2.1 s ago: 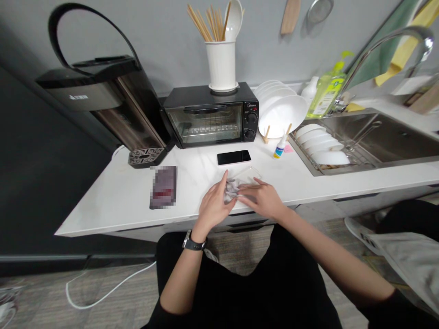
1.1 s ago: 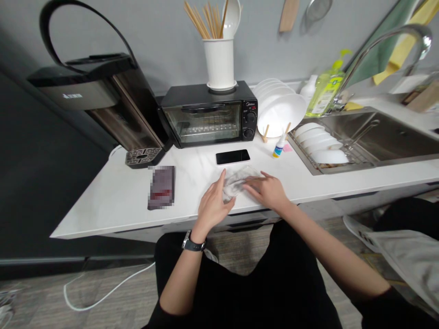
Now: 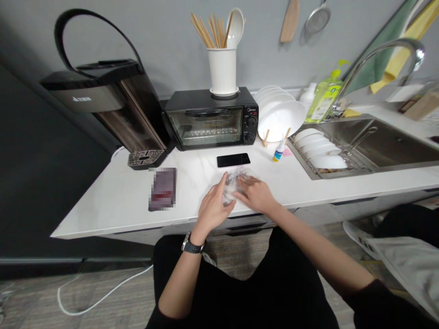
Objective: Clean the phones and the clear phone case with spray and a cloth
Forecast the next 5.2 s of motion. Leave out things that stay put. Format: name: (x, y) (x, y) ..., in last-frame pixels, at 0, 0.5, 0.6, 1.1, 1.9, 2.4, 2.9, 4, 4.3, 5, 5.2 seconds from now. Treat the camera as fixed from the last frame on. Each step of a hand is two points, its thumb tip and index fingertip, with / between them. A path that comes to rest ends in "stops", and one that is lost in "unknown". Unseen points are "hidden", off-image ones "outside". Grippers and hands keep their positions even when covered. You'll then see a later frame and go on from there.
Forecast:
light grey cleaning cloth: (237, 183) (234, 190) (233, 198) (234, 192) (234, 190) (233, 194) (234, 190) (241, 181) (242, 184) (232, 196) (242, 183)
right hand: (236, 193)/(237, 183) (230, 202)/(231, 189) (231, 206)/(229, 197) (235, 204)/(233, 197) (230, 203)/(232, 192) (231, 206)/(231, 194) (236, 203)/(235, 195) (241, 194)/(243, 184) (246, 194)/(244, 190) (236, 206)/(234, 196) (242, 191)/(244, 185)

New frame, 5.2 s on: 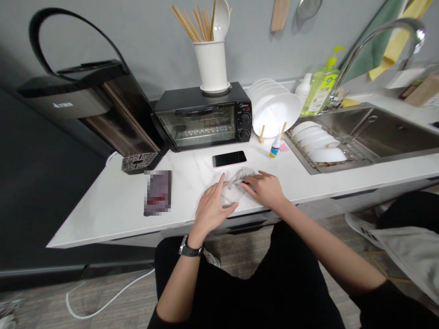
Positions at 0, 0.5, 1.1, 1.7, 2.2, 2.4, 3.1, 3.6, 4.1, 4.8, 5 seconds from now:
light grey cleaning cloth: (239, 183) (241, 179) (230, 195) (235, 184) (233, 185) (235, 182) (235, 187) (234, 186) (232, 191) (228, 196) (231, 191)
right hand: (238, 191)/(241, 185) (237, 190)/(239, 179) (229, 212)/(226, 196) (233, 202)/(232, 185) (241, 189)/(235, 182) (233, 201)/(230, 184) (233, 205)/(230, 187) (232, 204)/(232, 188) (233, 202)/(232, 190) (231, 199)/(231, 194) (228, 198)/(231, 192)

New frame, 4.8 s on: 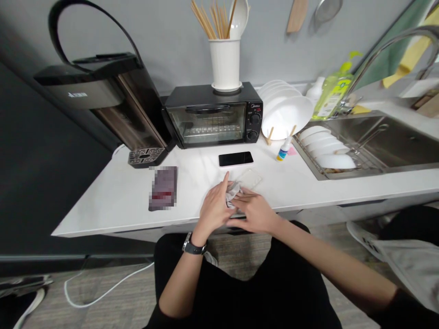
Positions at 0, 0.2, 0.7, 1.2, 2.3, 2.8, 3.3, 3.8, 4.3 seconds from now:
light grey cleaning cloth: (234, 194) (237, 190) (247, 177) (248, 177) (246, 184) (255, 178) (271, 141) (234, 187) (238, 187)
clear phone case: (245, 182) (246, 181) (243, 183) (239, 185) (236, 188) (245, 183) (246, 180) hidden hidden
left hand: (240, 201)/(229, 170) (240, 201)/(229, 170) (240, 202)/(230, 171) (239, 203)/(230, 172) (237, 203)/(230, 181) (234, 188)/(237, 186) (235, 189)/(239, 185) (232, 192)/(235, 189) (229, 195)/(234, 196)
right hand: (237, 198)/(237, 192) (234, 197)/(236, 190) (236, 195)/(238, 186) (236, 195)/(237, 187) (246, 185)/(246, 186) (273, 173)/(265, 173) (280, 130)/(273, 135) (242, 188)/(234, 179) (239, 195)/(232, 182)

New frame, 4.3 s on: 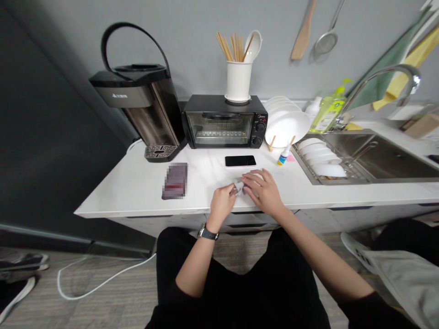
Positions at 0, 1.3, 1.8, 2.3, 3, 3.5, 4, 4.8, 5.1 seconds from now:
right hand: (243, 191)/(237, 180) (239, 197)/(246, 172) (236, 203)/(244, 174) (233, 204)/(240, 176) (236, 202)/(241, 176) (234, 201)/(241, 175) (233, 203)/(238, 176) (232, 204)/(241, 178) (236, 195)/(244, 170)

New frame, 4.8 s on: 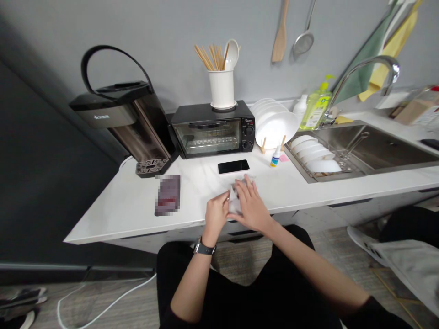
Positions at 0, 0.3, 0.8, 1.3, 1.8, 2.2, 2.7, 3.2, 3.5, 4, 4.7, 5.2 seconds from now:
light grey cleaning cloth: (236, 194) (240, 185) (242, 180) (240, 185) (244, 183) (228, 196) (227, 198) (226, 195) (243, 181) (245, 180) (223, 197) (225, 196)
right hand: (227, 213)/(234, 184) (231, 203)/(236, 176) (232, 202)/(238, 175) (233, 205)/(237, 177) (235, 201)/(240, 175) (224, 222)/(224, 191) (222, 228)/(222, 194) (222, 228)/(222, 191) (230, 204)/(236, 177) (229, 201)/(237, 174) (222, 228)/(221, 192) (219, 230)/(219, 193)

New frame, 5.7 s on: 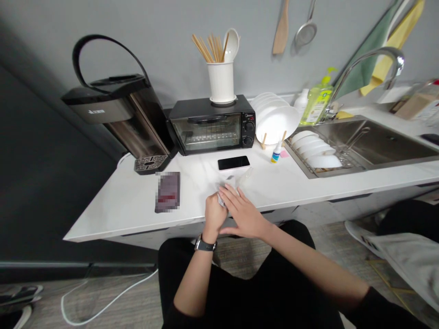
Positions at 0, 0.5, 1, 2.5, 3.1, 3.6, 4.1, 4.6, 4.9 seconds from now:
light grey cleaning cloth: (227, 190) (229, 189) (232, 189) (232, 185) (228, 189) (228, 186) (231, 187) (232, 187) (245, 177)
left hand: (224, 197)/(229, 198) (224, 196)/(230, 198) (224, 197)/(230, 196) (225, 195)/(231, 195) (223, 198)/(230, 201) (224, 196)/(230, 198) (224, 197)/(231, 197) (225, 196)/(231, 194) (227, 194)/(233, 188)
right hand: (221, 225)/(221, 188) (223, 223)/(223, 188) (223, 221)/(223, 188) (224, 216)/(227, 182) (222, 226)/(222, 191) (220, 220)/(222, 186) (219, 223)/(222, 187) (219, 220)/(225, 184) (227, 200)/(234, 172)

